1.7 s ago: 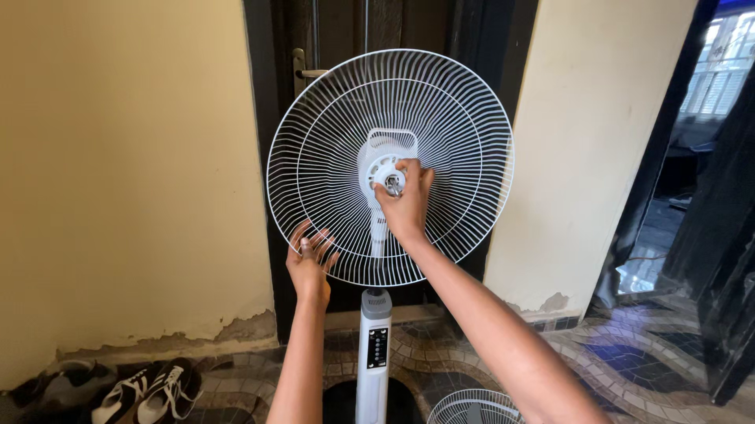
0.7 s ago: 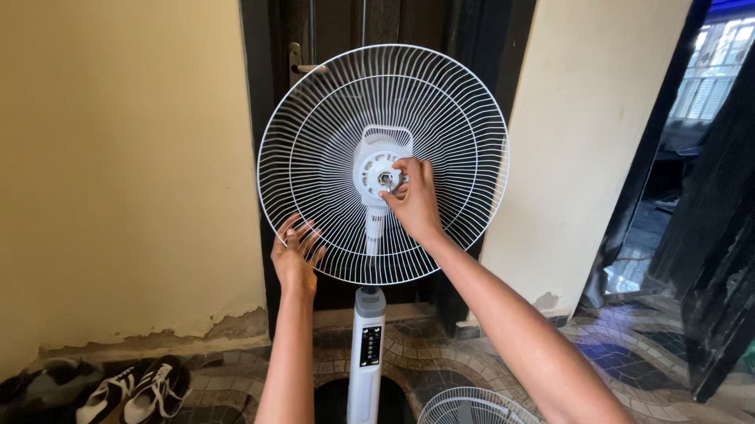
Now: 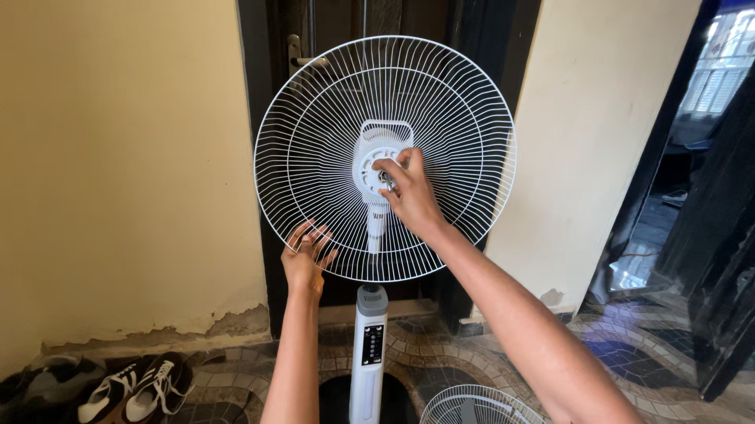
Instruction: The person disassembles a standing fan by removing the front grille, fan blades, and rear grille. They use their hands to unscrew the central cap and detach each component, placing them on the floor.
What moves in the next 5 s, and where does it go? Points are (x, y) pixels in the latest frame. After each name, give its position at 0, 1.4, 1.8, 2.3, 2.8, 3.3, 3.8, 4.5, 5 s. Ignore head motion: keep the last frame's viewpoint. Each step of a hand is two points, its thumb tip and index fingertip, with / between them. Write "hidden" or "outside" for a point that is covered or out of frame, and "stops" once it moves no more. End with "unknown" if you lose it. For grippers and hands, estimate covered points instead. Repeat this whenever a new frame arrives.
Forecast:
left hand: (306, 235)/(311, 222) (280, 221)/(284, 204) stops
right hand: (382, 194)/(376, 172) (389, 197)/(371, 178) (369, 185)/(394, 159) (384, 196)/(370, 172) (366, 180)/(393, 154) (365, 185)/(390, 157) (372, 193)/(373, 165) (376, 192)/(369, 182) (374, 188)/(378, 162)

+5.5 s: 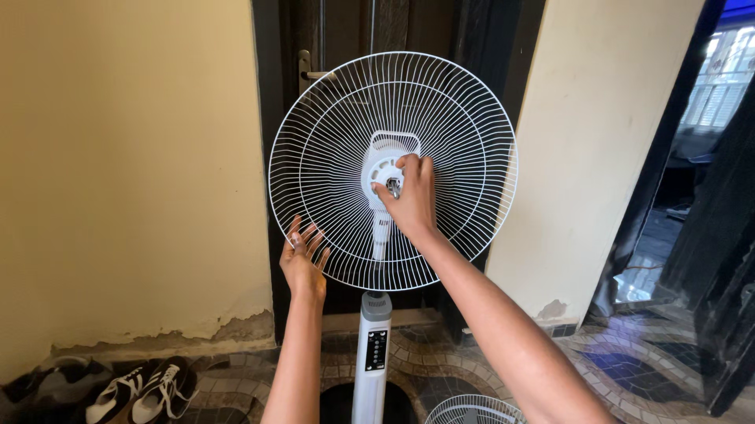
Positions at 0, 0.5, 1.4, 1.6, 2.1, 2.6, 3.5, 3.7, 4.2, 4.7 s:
right hand: (377, 186)/(400, 164) (379, 199)/(386, 166) (384, 198)/(387, 180) (384, 200)/(387, 180) (390, 199)/(374, 181) (379, 196)/(385, 170) (385, 201)/(377, 188) (382, 194)/(382, 172) (380, 198)/(379, 180) (381, 196)/(385, 174)

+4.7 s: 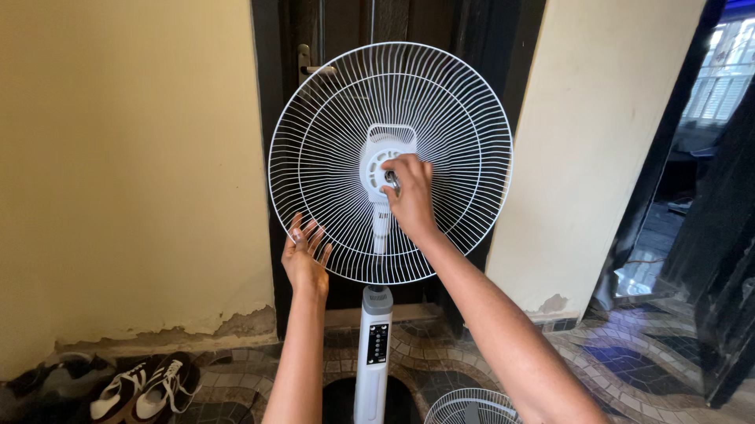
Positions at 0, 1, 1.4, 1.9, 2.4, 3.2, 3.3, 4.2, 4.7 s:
white plastic ring nut: (392, 175) (393, 177) (391, 175) (392, 176) (392, 177) (394, 178) (392, 179) (389, 186) (399, 195)
right hand: (382, 191)/(385, 169) (384, 197)/(376, 179) (390, 189)/(388, 163) (386, 189)/(391, 170) (387, 190)/(392, 171) (381, 188)/(388, 167) (383, 190)/(388, 170) (379, 203)/(381, 173) (389, 210)/(400, 174)

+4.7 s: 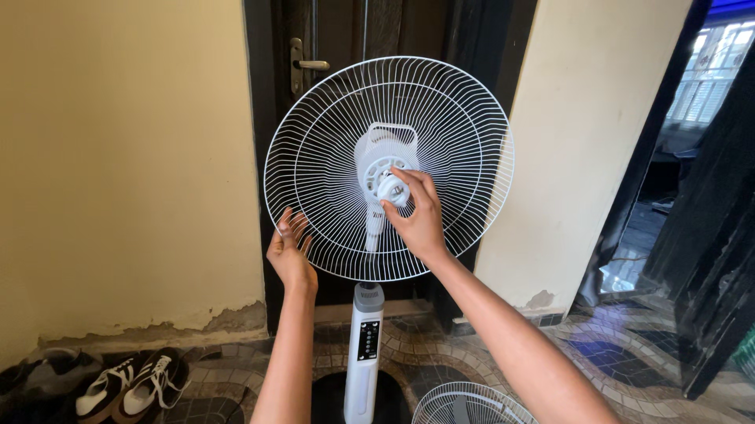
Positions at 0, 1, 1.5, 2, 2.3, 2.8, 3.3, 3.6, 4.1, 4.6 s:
white wire rear fan grille: (388, 172) (390, 183) (390, 182) (400, 258) stops
white plastic ring nut: (393, 190) (406, 216) (406, 224) (413, 253) (433, 304) (438, 376) outside outside outside outside
left hand: (283, 220)/(289, 209) (280, 230)/(277, 217) (290, 234)/(272, 213) (302, 271)/(297, 266) (352, 301)/(351, 291) outside outside outside outside outside
right hand: (383, 205)/(394, 169) (398, 221)/(406, 194) (396, 231)/(404, 203) (417, 244)/(406, 226) (435, 279)/(408, 273) (441, 355)/(415, 349) outside outside outside outside

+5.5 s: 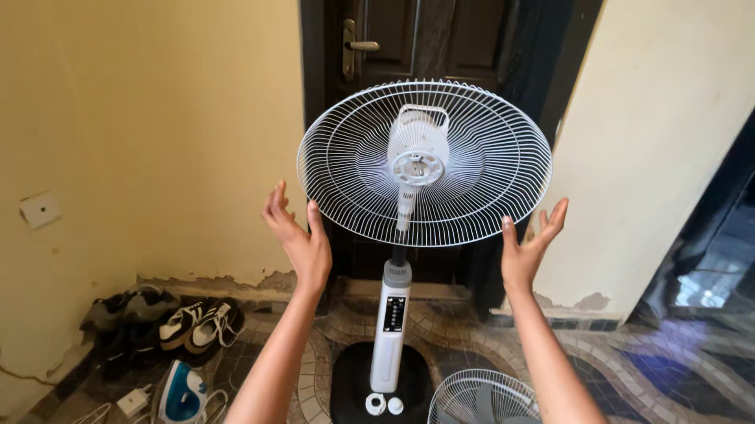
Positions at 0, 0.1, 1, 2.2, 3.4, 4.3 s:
white wire rear fan grille: (422, 165) (422, 165) (429, 153) (465, 172) (580, 298) (584, 350)
left hand: (314, 203)/(281, 182) (315, 191)/(274, 174) (323, 187)/(305, 166) (340, 196)/(333, 170) (462, 320)/(461, 316) (463, 310)/(474, 287)
right hand: (503, 220)/(564, 203) (500, 218)/(559, 199) (516, 224)/(531, 190) (570, 237)/(572, 221) (718, 351)/(703, 340) (692, 355)/(677, 347)

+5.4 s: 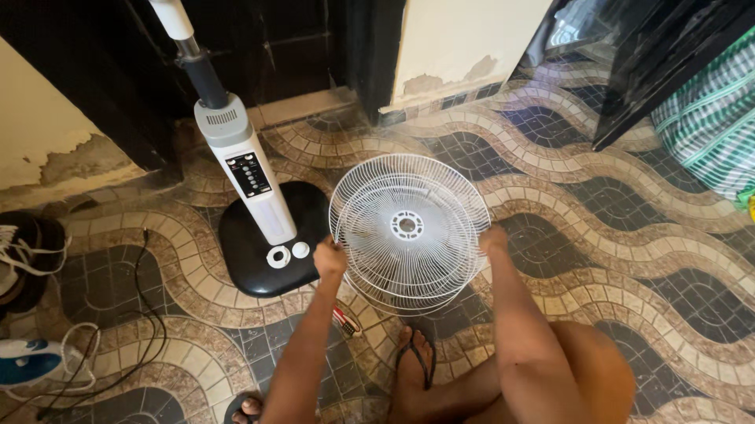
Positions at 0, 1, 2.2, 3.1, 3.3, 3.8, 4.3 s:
white wire rear fan grille: (408, 226) (278, 262) stops
left hand: (338, 244)/(333, 236) (377, 226)/(369, 209) outside outside outside outside outside
right hand: (483, 234)/(485, 234) (450, 221)/(460, 207) outside outside outside outside outside

